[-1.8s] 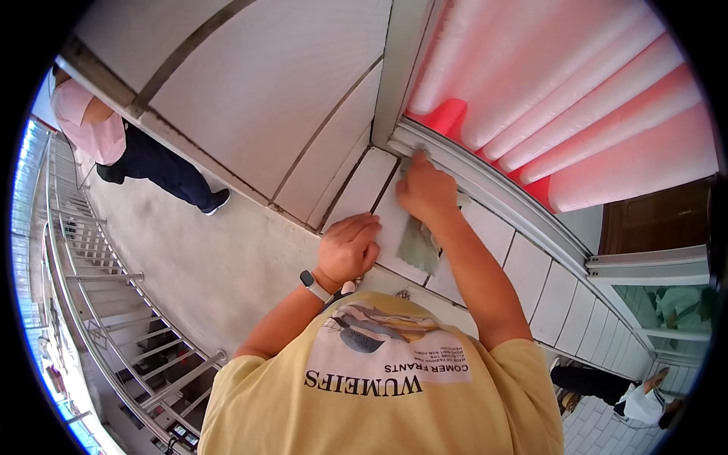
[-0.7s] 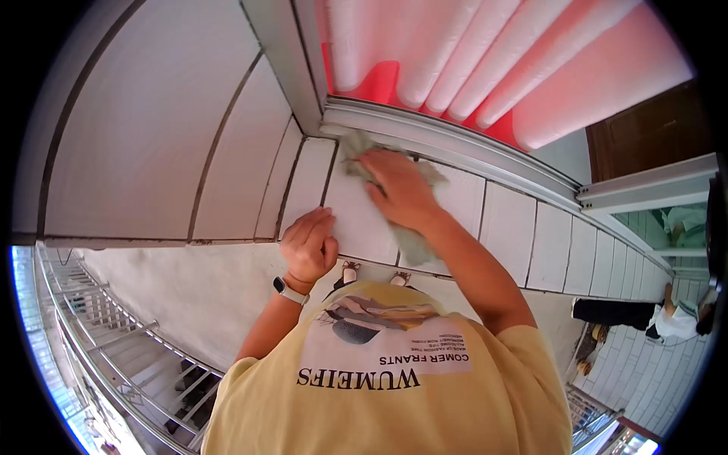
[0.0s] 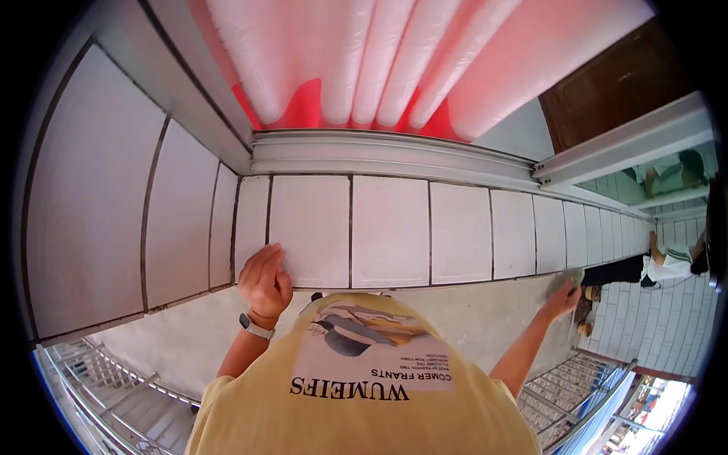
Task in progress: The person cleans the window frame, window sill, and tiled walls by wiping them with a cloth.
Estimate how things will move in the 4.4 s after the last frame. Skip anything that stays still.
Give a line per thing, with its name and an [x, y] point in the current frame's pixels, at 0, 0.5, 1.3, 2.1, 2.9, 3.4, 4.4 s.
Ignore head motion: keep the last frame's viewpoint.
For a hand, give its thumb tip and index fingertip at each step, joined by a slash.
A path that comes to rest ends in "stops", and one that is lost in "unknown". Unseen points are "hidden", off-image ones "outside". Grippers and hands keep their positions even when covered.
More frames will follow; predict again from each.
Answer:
grey-green cleaning cloth: [562, 288] [505, 186] [327, 161] [326, 146] [365, 165] [369, 163] [399, 182]
right hand: [572, 275]/[570, 278] [468, 159]/[476, 145] [264, 162]/[260, 147] [319, 160]/[324, 143] [267, 130]/[262, 124] [263, 150]/[258, 138] [336, 155]/[333, 134]

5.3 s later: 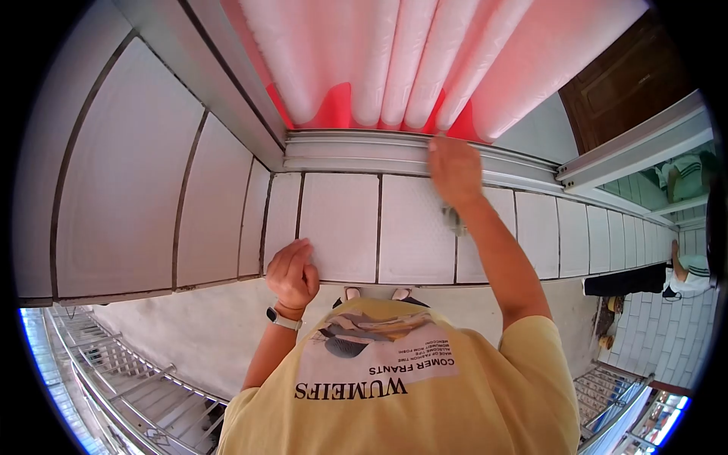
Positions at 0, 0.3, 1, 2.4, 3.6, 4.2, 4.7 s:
grey-green cleaning cloth: [453, 216] [509, 219] [524, 216] [529, 209] [534, 201] stops
left hand: [303, 258]/[308, 246] [306, 257]/[310, 244] [309, 255]/[312, 242] [306, 257]/[312, 245] [359, 279]/[361, 264] [383, 282]/[400, 257] [310, 239]/[303, 212]
right hand: [433, 145]/[436, 145] [521, 155]/[522, 159] [541, 158]/[548, 162] [485, 174]/[490, 158] [417, 326]/[403, 268] [442, 268]/[441, 232] [521, 233]/[539, 218]

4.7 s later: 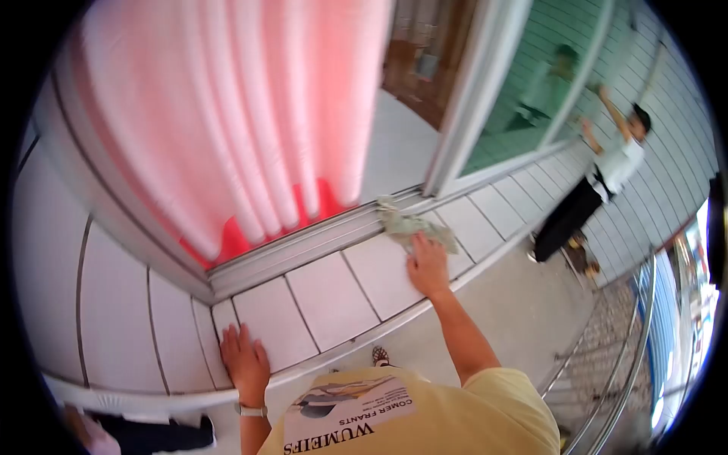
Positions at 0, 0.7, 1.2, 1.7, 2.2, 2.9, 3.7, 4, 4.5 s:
grey-green cleaning cloth: [414, 227] [419, 231] [409, 226] [393, 222] [387, 239] [246, 315] [475, 244] [482, 249] [481, 234]
left hand: [257, 343]/[243, 325] [259, 347]/[245, 330] [258, 349]/[247, 333] [258, 348]/[248, 333] [257, 352]/[247, 342] [256, 353]/[244, 340] [258, 347]/[247, 334] [254, 346]/[242, 332] [261, 348]/[250, 332]
right hand: [414, 255]/[421, 235] [416, 256]/[424, 236] [407, 242]/[415, 219] [390, 229]/[396, 210] [382, 249]/[392, 237] [254, 333]/[254, 317] [477, 249]/[490, 241] [477, 234]/[493, 240] [488, 237]/[507, 235]

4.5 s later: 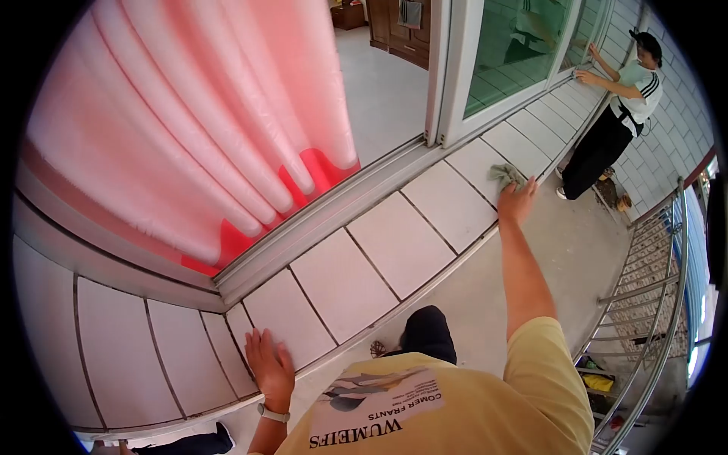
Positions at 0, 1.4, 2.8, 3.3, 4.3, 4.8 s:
grey-green cleaning cloth: [507, 176] [499, 173] [491, 186] [419, 288] hidden hidden
left hand: [282, 346]/[267, 332] [332, 305]/[316, 297] [328, 316]/[327, 316] [362, 363]/[354, 354] outside unknown
right hand: [515, 179]/[536, 175] [487, 176]/[484, 159] [482, 191]/[478, 176] [408, 263]/[396, 269] unknown

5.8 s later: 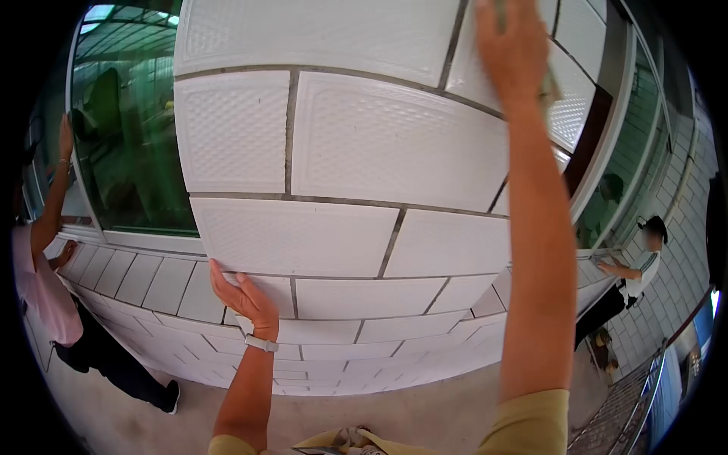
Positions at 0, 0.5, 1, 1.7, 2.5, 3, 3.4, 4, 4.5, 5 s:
grey-green cleaning cloth: [548, 80] [294, 237] outside hidden [249, 120] [260, 319] [376, 251] [443, 215] [333, 299] [382, 394]
left hand: [239, 272]/[212, 259] [243, 273]/[215, 259] [242, 277]/[214, 263] [244, 281]/[219, 265] [239, 302]/[213, 280] [194, 310]/[174, 285] [204, 179]/[185, 139] [223, 176]/[208, 141] [216, 180]/[198, 145] [297, 353]/[301, 347]
right hand: [483, 7]/outside [262, 258]/[243, 234] outside unknown

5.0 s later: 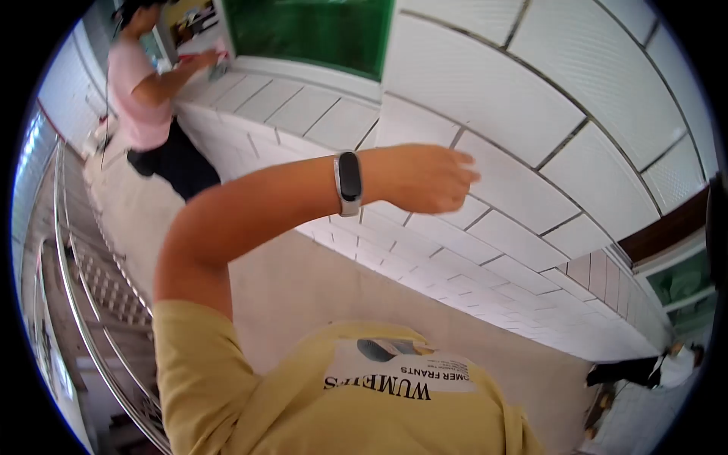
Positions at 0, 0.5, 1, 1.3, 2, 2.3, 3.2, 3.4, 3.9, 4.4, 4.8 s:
grey-green cleaning cloth: [461, 292] [443, 354] [452, 372] [466, 352] [459, 285] [416, 282] [411, 181] [445, 194] [527, 252] [506, 189] [396, 124]
left hand: [445, 194]/[450, 190] [476, 227]/[487, 224] [508, 217]/[520, 216] [501, 237]/[522, 243] [445, 263]/[465, 250] [401, 276]/[408, 276] [414, 174]/[403, 164] [454, 193]/[442, 183] [536, 259]/[538, 252] [511, 194]/[511, 184] [404, 118]/[394, 110]
right hand: [470, 373]/[462, 372] [451, 346]/[452, 342] [468, 362]/[467, 361] [487, 347]/[484, 343] [492, 280]/[482, 269] [428, 273]/[423, 265] [444, 404]/[441, 403] [430, 415]/[427, 415] [444, 416]/[441, 413] [469, 379]/[466, 378] [467, 356]/[463, 356]

